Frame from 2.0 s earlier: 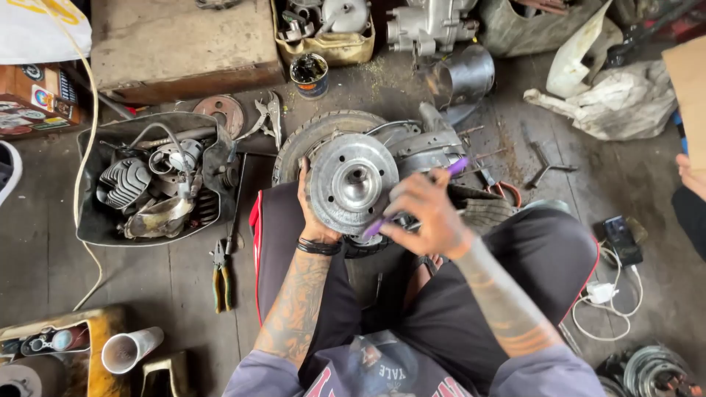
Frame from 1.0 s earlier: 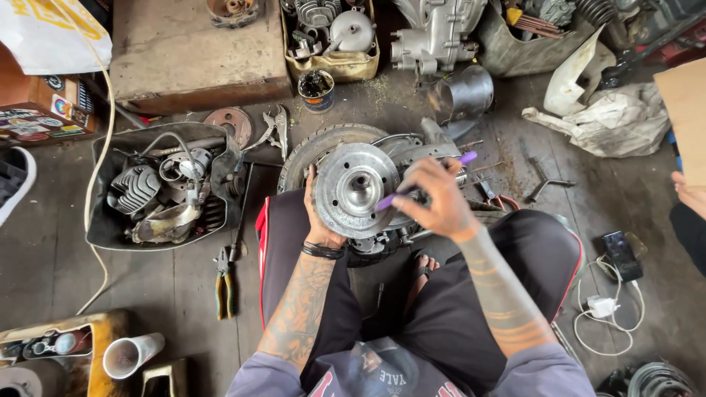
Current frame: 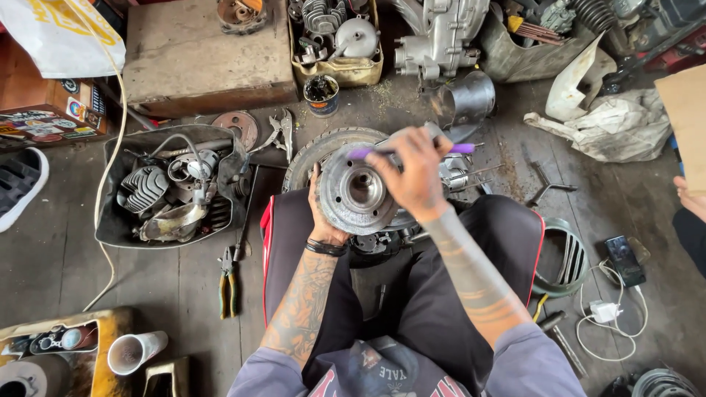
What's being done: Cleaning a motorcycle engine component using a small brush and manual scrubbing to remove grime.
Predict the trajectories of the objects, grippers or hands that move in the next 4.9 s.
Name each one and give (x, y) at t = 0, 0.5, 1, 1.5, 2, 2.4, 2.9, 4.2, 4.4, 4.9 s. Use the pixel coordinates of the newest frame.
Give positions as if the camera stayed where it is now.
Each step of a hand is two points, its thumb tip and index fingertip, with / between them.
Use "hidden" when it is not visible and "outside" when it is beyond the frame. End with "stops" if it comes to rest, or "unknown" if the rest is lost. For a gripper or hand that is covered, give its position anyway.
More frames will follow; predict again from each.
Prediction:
purple toothbrush: (411, 151) (373, 185) (409, 146) (376, 180) (412, 148) (423, 141) (373, 197) (413, 157) (397, 169) (411, 158)
right hand: (365, 154)/(379, 152) (323, 203)/(338, 201) (358, 156)/(371, 152) (326, 205)/(339, 197) (362, 161)/(375, 156) (378, 148)/(389, 144) (326, 222)/(338, 213) (363, 167)/(378, 163) (349, 180)/(359, 178) (357, 166)/(371, 164)

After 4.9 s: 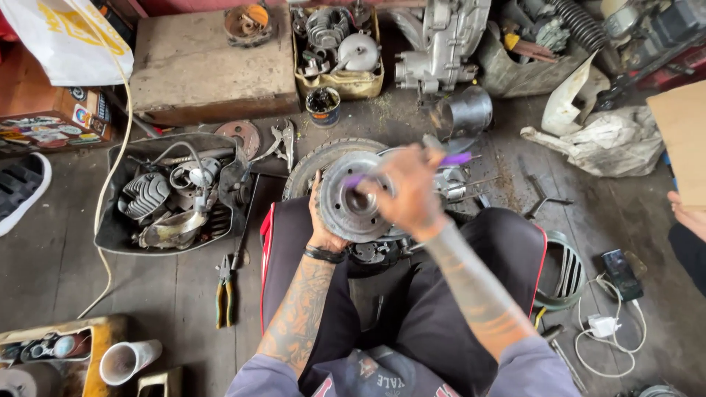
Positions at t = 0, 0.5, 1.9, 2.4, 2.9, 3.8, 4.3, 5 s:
purple toothbrush: (408, 171) (387, 184) (379, 203) (435, 167) (413, 189) (419, 186) (439, 170) (414, 184)
right hand: (356, 177)/(369, 176) (340, 198)/(354, 197) (331, 225)/(344, 219) (392, 175)/(406, 171) (371, 201)/(382, 199) (374, 202)/(384, 197) (388, 176)/(403, 174) (369, 199)/(378, 194)

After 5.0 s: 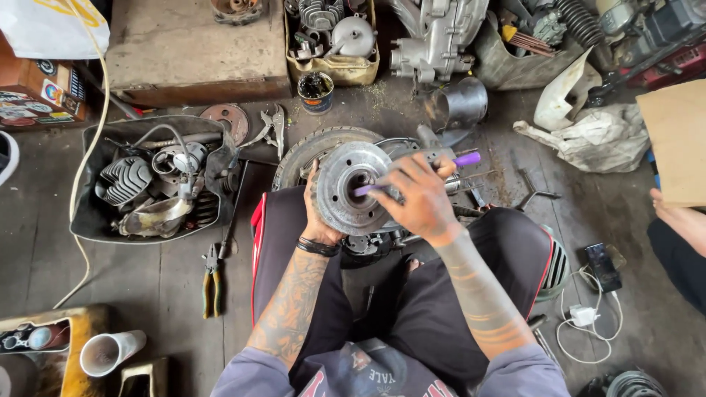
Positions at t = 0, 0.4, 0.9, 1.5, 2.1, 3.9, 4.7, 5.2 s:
purple toothbrush: (417, 174) (446, 159) (423, 175) (430, 162) (413, 167) (428, 165) (433, 167) (446, 170)
right hand: (369, 189)/(380, 185) (394, 163)/(408, 164) (374, 184)/(383, 181) (383, 170)/(395, 170) (367, 184)/(379, 181) (377, 179)/(387, 177) (380, 184)/(392, 182) (391, 178)/(404, 176)

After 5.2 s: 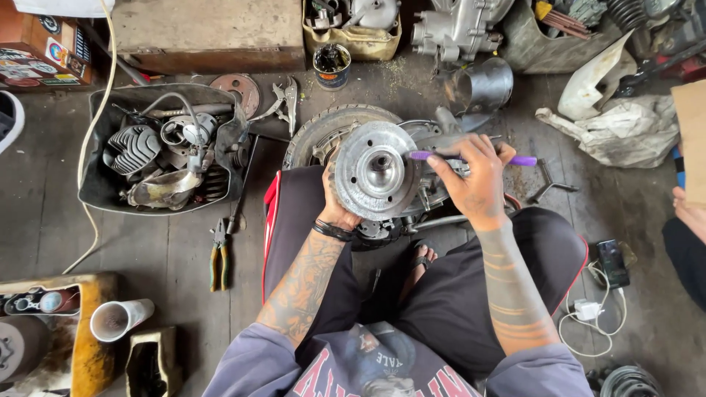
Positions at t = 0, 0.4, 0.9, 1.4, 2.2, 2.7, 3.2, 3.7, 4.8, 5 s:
round silver metal flywheel: (376, 171) (380, 172) (385, 179) (386, 187) (381, 190) (377, 186) (370, 175) (369, 166) (380, 166) (378, 164)
purple toothbrush: (473, 158) (491, 160) (440, 176) (451, 165) (421, 184) (423, 188) (428, 153) (431, 164) (437, 133) (397, 170)
left hand: (335, 144)/(365, 150) (334, 150)/(363, 157) (336, 161)/(362, 167) (336, 168)/(362, 175) (333, 166)/(359, 174) (331, 159)/(358, 169) (332, 147)/(362, 156) (328, 137)/(361, 145) stops
right hand: (413, 163)/(427, 161) (451, 165)/(453, 158) (409, 210)/(395, 162) (416, 201)/(400, 161) (392, 224)/(373, 174) (395, 227)/(375, 179) (396, 157)/(392, 152) (391, 168)/(392, 164) (389, 143)/(394, 140) (360, 175)/(365, 173)

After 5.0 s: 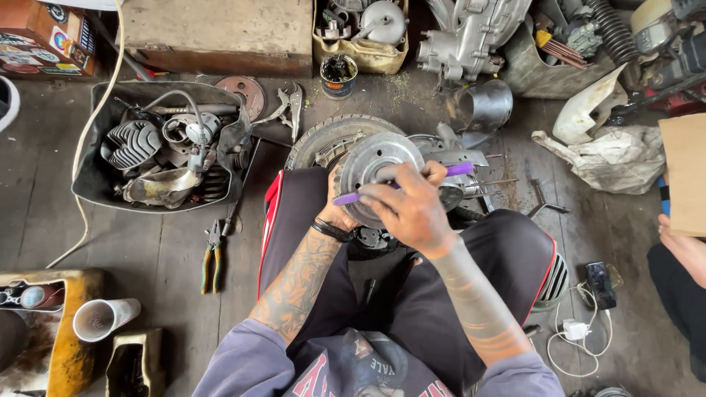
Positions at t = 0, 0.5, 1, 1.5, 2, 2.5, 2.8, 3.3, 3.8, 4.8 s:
purple toothbrush: (404, 184) (441, 146) (410, 162) (437, 156) (456, 155) (410, 193) (423, 191) (475, 172) (449, 190) (479, 168)
right hand: (367, 187)/(372, 185) (397, 153)/(396, 150) (368, 167)/(371, 164) (395, 160)/(400, 157) (406, 158)/(411, 156) (376, 195)/(381, 196) (388, 195)/(391, 194) (426, 179)/(428, 175) (411, 191)/(409, 187) (429, 174)/(433, 170)

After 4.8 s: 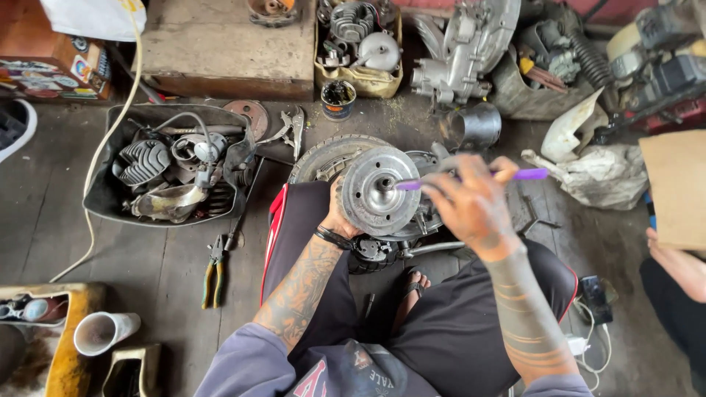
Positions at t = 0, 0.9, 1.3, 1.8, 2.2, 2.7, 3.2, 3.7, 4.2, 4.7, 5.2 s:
round silver metal flywheel: (381, 190) (385, 191) (430, 161) (485, 163) (479, 188) (441, 176) (447, 177) (446, 179) (433, 193) (426, 201) (434, 190)
purple toothbrush: (470, 180) (575, 184) (525, 206) (507, 217) (551, 169) (490, 157) (489, 166) (487, 171) (470, 177) (461, 181) (475, 175)
left hand: (332, 155)/(377, 163) (345, 168)/(392, 167) (392, 141)/(435, 147) (455, 120)/(464, 118) (483, 155)/(468, 168) (435, 191)/(412, 146) (448, 190)/(423, 144) (458, 176)/(429, 148) (436, 211)/(424, 150) (427, 218)/(416, 158) (435, 192)/(424, 160)
right hand: (424, 186)/(428, 182) (532, 173)/(538, 170) (527, 180)/(504, 174) (524, 164)/(517, 144) (489, 178)/(515, 162) (449, 175)/(472, 154) (455, 176)/(467, 160) (454, 172)/(462, 161) (432, 187)/(449, 163) (432, 193)/(436, 167) (442, 182)/(450, 166)

